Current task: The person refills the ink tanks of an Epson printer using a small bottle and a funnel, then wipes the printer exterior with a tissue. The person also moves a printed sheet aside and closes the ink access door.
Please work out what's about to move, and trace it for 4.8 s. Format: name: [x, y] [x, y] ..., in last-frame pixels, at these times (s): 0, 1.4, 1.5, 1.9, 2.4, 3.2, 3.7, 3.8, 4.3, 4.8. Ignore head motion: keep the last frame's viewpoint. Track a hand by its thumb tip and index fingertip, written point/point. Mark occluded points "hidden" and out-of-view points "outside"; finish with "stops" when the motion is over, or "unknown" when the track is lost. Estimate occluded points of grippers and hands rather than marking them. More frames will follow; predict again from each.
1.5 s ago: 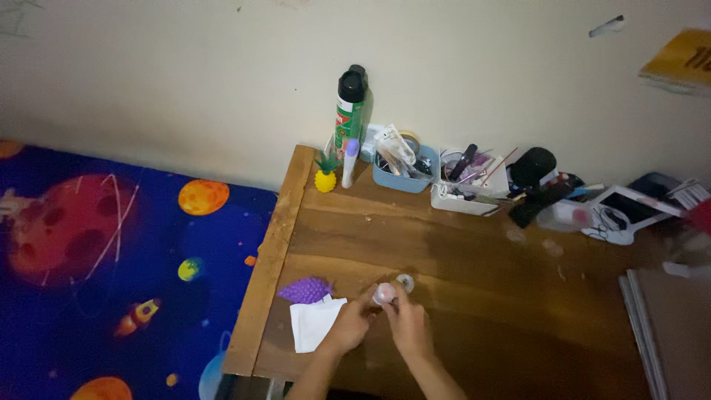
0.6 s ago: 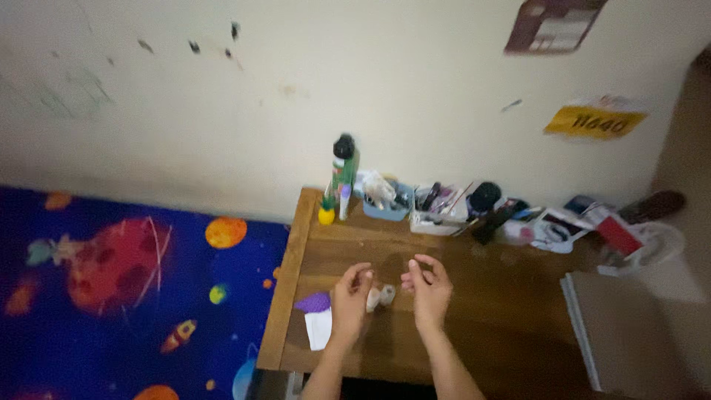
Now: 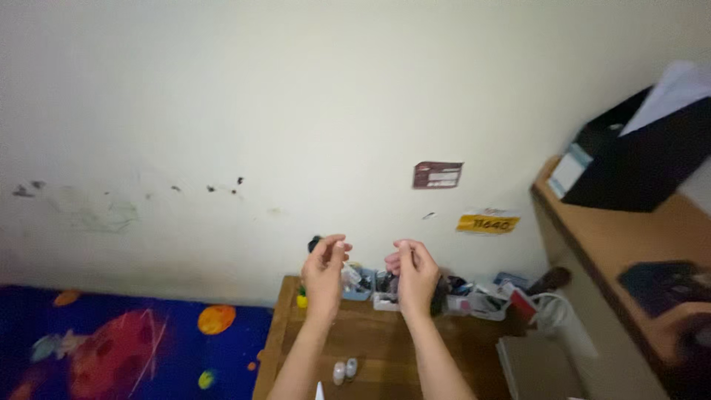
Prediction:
left hand: [340, 244]/[345, 238] outside outside outside outside outside outside outside outside outside
right hand: [404, 242]/[395, 244] outside outside outside outside outside outside outside outside unknown

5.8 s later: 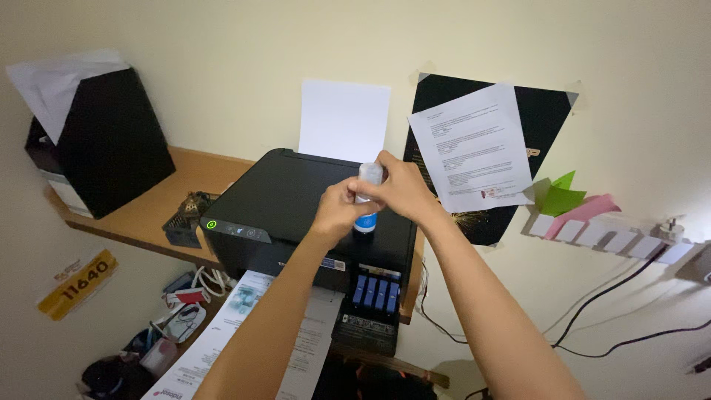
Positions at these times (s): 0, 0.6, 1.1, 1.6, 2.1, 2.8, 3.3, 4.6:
left hand: [378, 207]/[375, 192] [384, 206]/[380, 191] [386, 213]/[377, 196] [385, 215]/[385, 208] [380, 212]/[379, 192] stops
right hand: [353, 186]/[375, 177] [357, 189]/[375, 180] [349, 188]/[376, 173] [360, 190]/[373, 184] [361, 186]/[363, 160] [353, 193]/[350, 166] [352, 192]/[356, 150] [350, 197]/[354, 167]

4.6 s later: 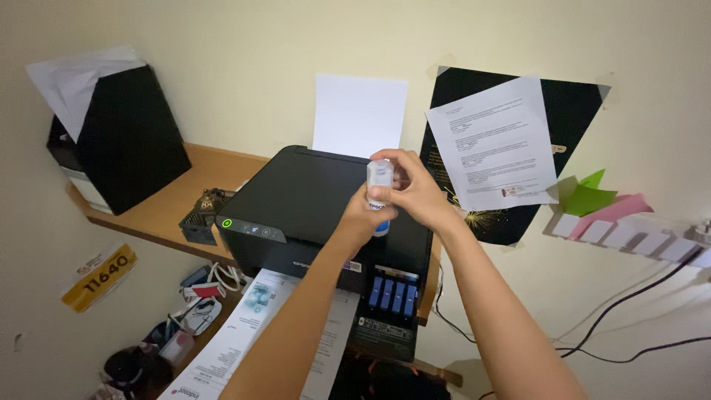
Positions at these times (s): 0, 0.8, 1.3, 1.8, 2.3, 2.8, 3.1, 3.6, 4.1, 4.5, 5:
cyan Epson ink bottle: [379, 209] [379, 208] [377, 208] [377, 203] [376, 203] [374, 204] [378, 202] [396, 207] stops
clear plastic bottle cap: [380, 173] [380, 172] [379, 173] [381, 166] [414, 169] [398, 207] [396, 209] [412, 216] stops
blue ink tank cap: [410, 300] [410, 300] [410, 300] [410, 300] [410, 300] [410, 300] [410, 300] [410, 300] [410, 300] [410, 300] [432, 302]
left hand: [395, 212]/[393, 186] [396, 206]/[393, 182] [396, 210]/[391, 185] [392, 210]/[386, 190] [395, 208]/[383, 194] [388, 214]/[378, 193] [392, 214]/[380, 191] [378, 203]/[351, 175] [413, 264]/[416, 258] [419, 276]/[421, 268] [424, 290]/[429, 276]
right hand: [368, 193]/[373, 161] [374, 192]/[372, 159] [368, 189]/[382, 157] [379, 180]/[377, 147] [411, 172]/[417, 154] [391, 220]/[394, 196] [390, 223]/[398, 194] [424, 219]/[425, 201] [428, 272]/[428, 266] [433, 284]/[431, 273] [438, 285]/[433, 276]

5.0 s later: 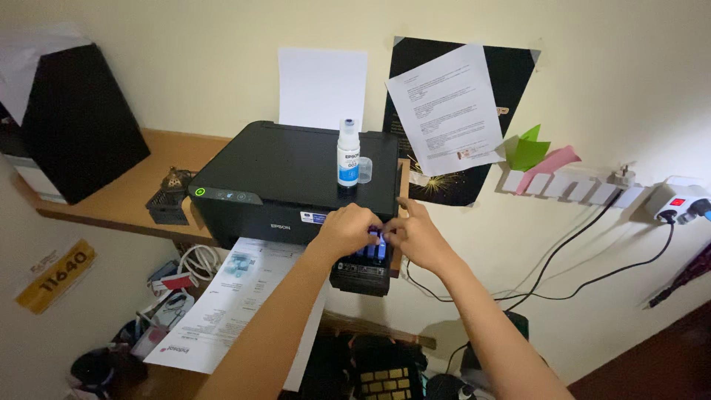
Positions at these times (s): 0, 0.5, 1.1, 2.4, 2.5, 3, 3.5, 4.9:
cyan Epson ink bottle: [348, 158] [348, 158] [348, 158] [348, 158] [348, 158] [348, 158] [337, 160] [396, 188]
blue ink tank cap: [382, 247] [383, 248] [383, 248] [373, 270] stops
left hand: [378, 244]/[381, 232] [383, 245]/[380, 232] [383, 244]/[380, 231] [372, 262]/[364, 252] [368, 247]/[360, 241] [337, 173]/[320, 159] [352, 172]/[331, 155] [375, 206]/[389, 175]
right hand: [390, 239]/[385, 232] [387, 243]/[386, 235] [390, 238]/[387, 232] [383, 240]/[379, 240] [378, 234]/[376, 233] [357, 191]/[357, 178] [355, 195]/[352, 177] [412, 181]/[402, 181]

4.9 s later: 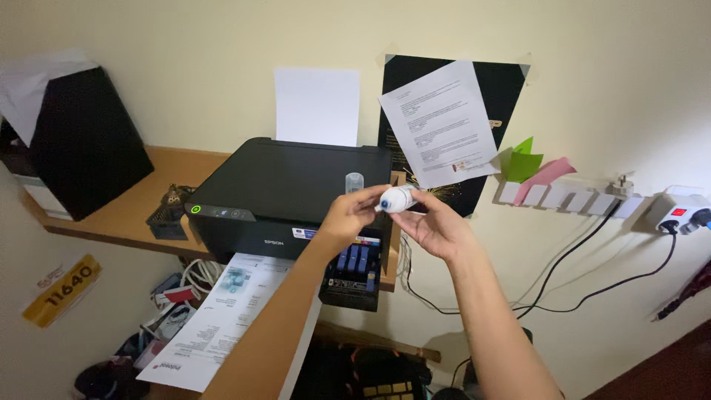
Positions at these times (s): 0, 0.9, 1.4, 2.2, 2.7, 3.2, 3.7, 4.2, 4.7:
cyan Epson ink bottle: [397, 199] [405, 217] [397, 215] [383, 220] [382, 222] [381, 224] [379, 224] stops
left hand: [377, 216]/[391, 185] [389, 224]/[389, 214] [383, 230]/[381, 215] [378, 242]/[377, 221] [376, 244]/[373, 226] [375, 247]/[373, 228] stops
right hand: [414, 191]/[404, 191] [409, 215]/[425, 190] [391, 225]/[411, 181] [381, 237]/[388, 189] [381, 241]/[384, 192] [379, 242]/[383, 195] [379, 243]/[381, 197] [376, 244]/[376, 199] [376, 248]/[374, 202]

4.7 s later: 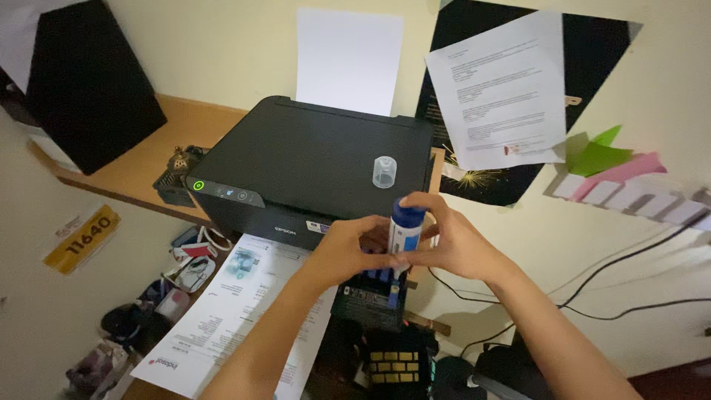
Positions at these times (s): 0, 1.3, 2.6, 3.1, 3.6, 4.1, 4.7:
right hand: [401, 261]/[405, 203] [421, 227]/[403, 214] [423, 223]/[411, 219] [423, 225]/[410, 220] [419, 225]/[408, 221] [426, 225]/[413, 223] [426, 226]/[412, 223]

